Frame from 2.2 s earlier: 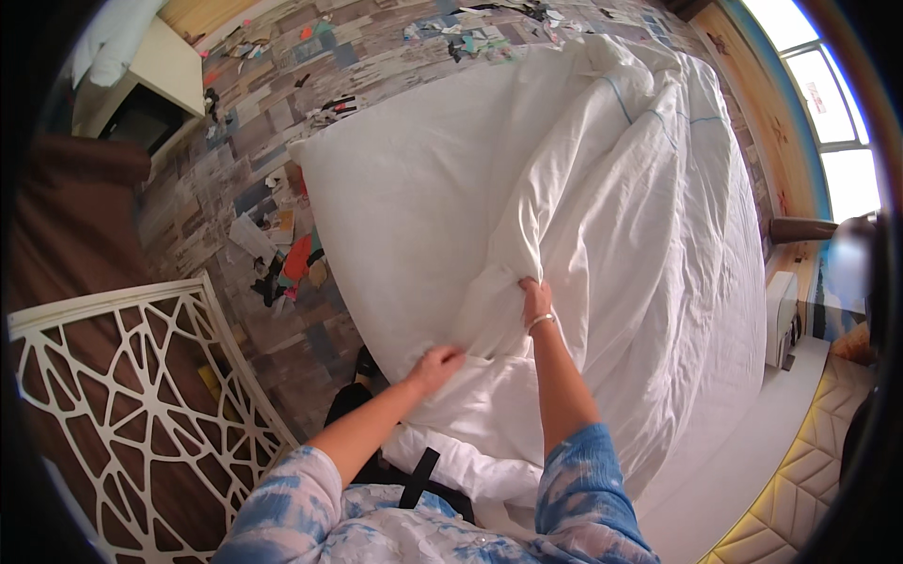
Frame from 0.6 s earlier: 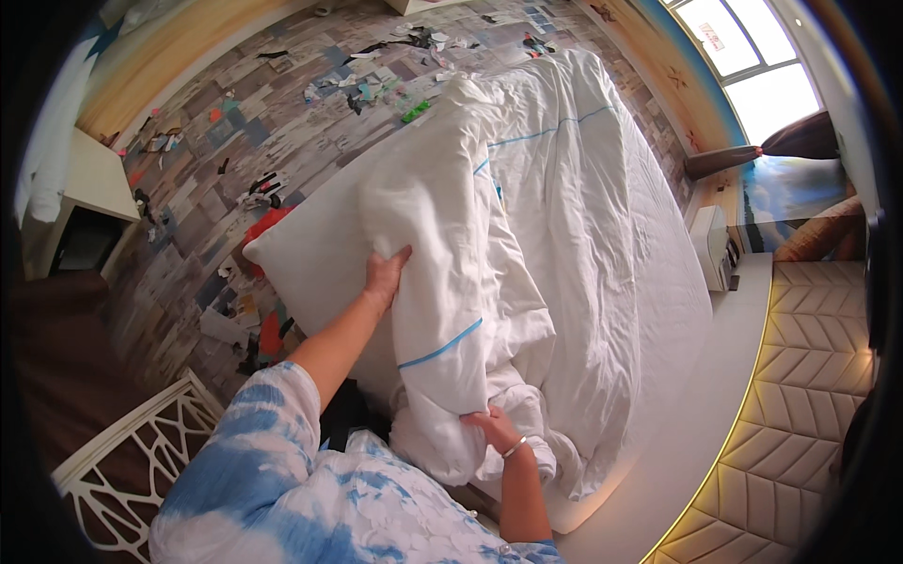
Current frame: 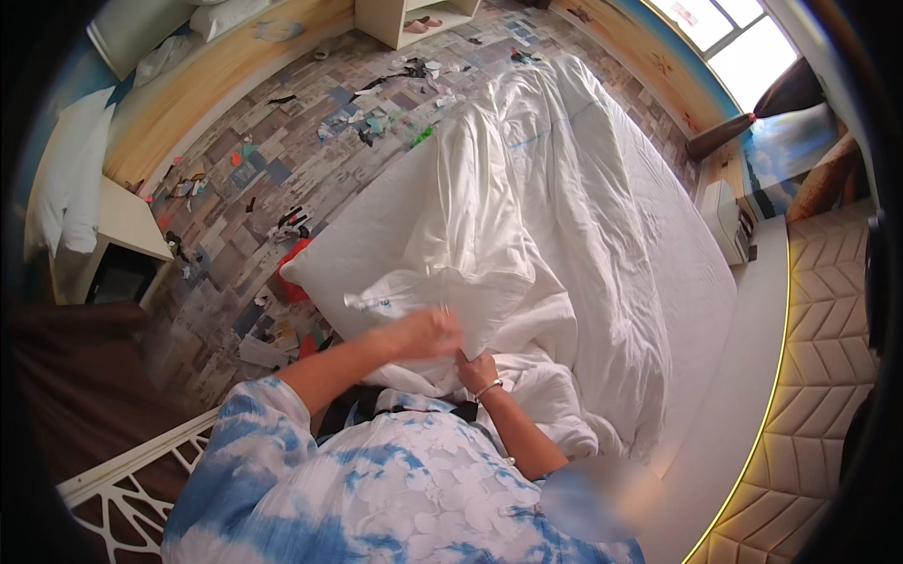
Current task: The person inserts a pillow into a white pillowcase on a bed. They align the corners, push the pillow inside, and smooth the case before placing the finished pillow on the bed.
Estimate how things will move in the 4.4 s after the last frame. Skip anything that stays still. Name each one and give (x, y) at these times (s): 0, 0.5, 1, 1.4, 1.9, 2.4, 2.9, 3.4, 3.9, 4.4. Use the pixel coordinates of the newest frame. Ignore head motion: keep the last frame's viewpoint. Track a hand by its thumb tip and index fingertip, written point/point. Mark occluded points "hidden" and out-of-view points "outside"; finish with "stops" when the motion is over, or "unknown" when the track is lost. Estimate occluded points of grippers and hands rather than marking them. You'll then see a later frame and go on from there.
white duvet with blue-striped cover: (522, 261) (545, 288) (543, 292) (538, 284) (559, 288) (575, 315) (531, 287) (524, 287) (522, 274) (532, 261)
left hand: (457, 347)/(460, 334) (483, 346)/(474, 342) (429, 360)/(419, 357) (428, 293)/(413, 265) (474, 356)/(473, 361) (460, 329)/(473, 339) (376, 321)/(367, 284) (447, 295)/(445, 309) (428, 267)/(420, 279) (414, 180)/(407, 195)
right hand: (460, 351)/(461, 347) (485, 380)/(503, 351) (477, 372)/(473, 352) (487, 356)/(489, 348) (515, 414)/(524, 404) (492, 418)/(494, 396) (475, 370)/(475, 359) (415, 341)/(415, 325) (448, 285)/(448, 291) (516, 295)/(506, 292)

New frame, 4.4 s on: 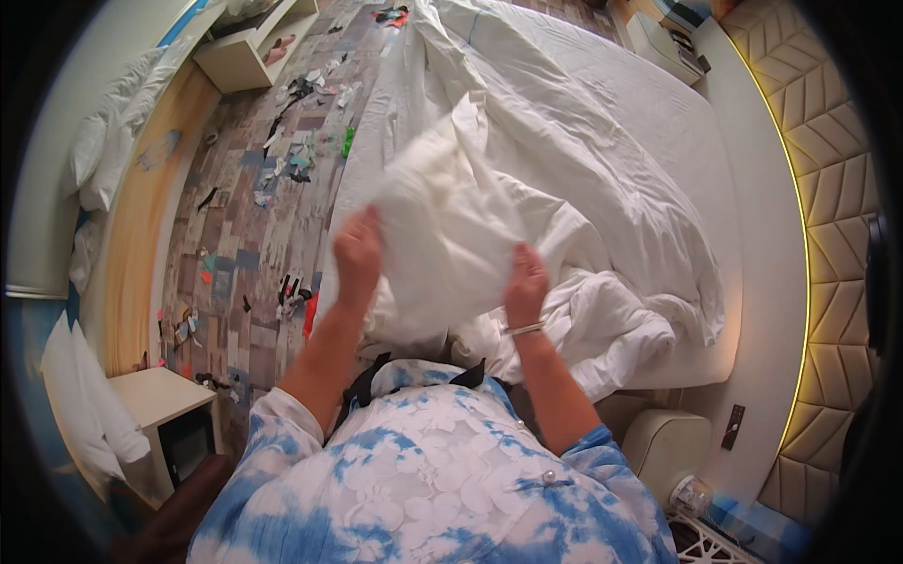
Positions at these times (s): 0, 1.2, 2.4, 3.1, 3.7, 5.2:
white duvet with blue-striped cover: (522, 211) (478, 226) (408, 199) (419, 150) (443, 69) (470, 3)
left hand: (366, 211)/(369, 227) (195, 242)/(210, 220) (313, 342)/(321, 338) (331, 188)/(332, 202) (337, 153)/(337, 148) (395, 18)/(395, 27)
right hand: (527, 250)/(516, 251) (540, 339)/(540, 330) (358, 274)/(364, 267) (343, 284)/(344, 278) (376, 92)/(385, 106) (416, 21)/(427, 26)

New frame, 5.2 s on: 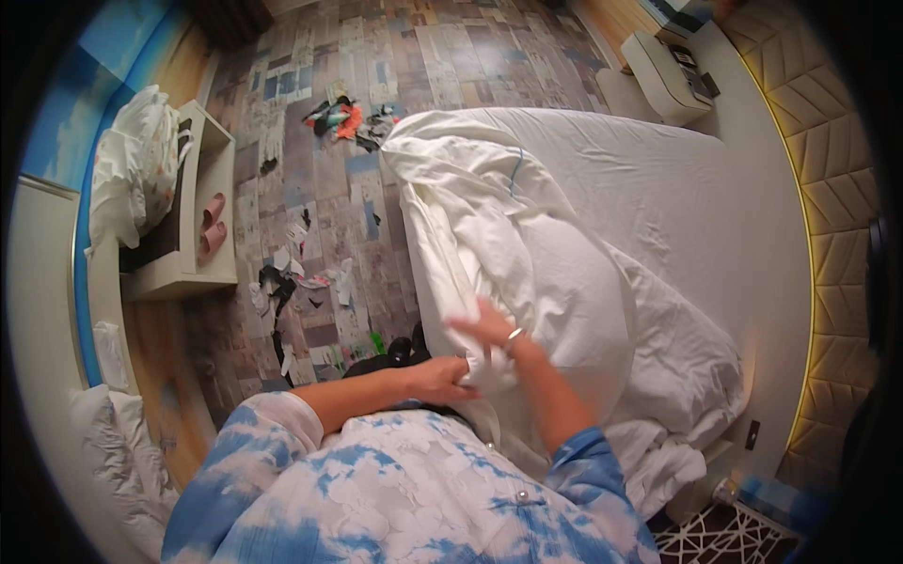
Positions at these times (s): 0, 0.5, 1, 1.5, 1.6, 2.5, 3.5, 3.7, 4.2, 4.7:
white duvet with blue-striped cover: (557, 289) (563, 308) (576, 321) (563, 262) (556, 278) (604, 341) (584, 326) (585, 332) (585, 365) (605, 411)
left hand: (475, 394)/(468, 382) (474, 242)/(469, 252) (477, 362)/(475, 359) (439, 329)/(439, 324) (439, 317)/(434, 306) (514, 312)/(527, 310) (401, 274)/(420, 268) (420, 279)/(431, 271) (491, 292)/(491, 274) (566, 334)/(550, 328)
right hand: (468, 315)/(478, 301) (521, 393)/(506, 392) (506, 287)/(509, 288) (513, 264)/(550, 273) (493, 287)/(511, 292) (598, 350)/(584, 336) (742, 379)/(738, 360) (652, 338)/(652, 343) (554, 340)/(552, 341) (512, 337)/(510, 323)

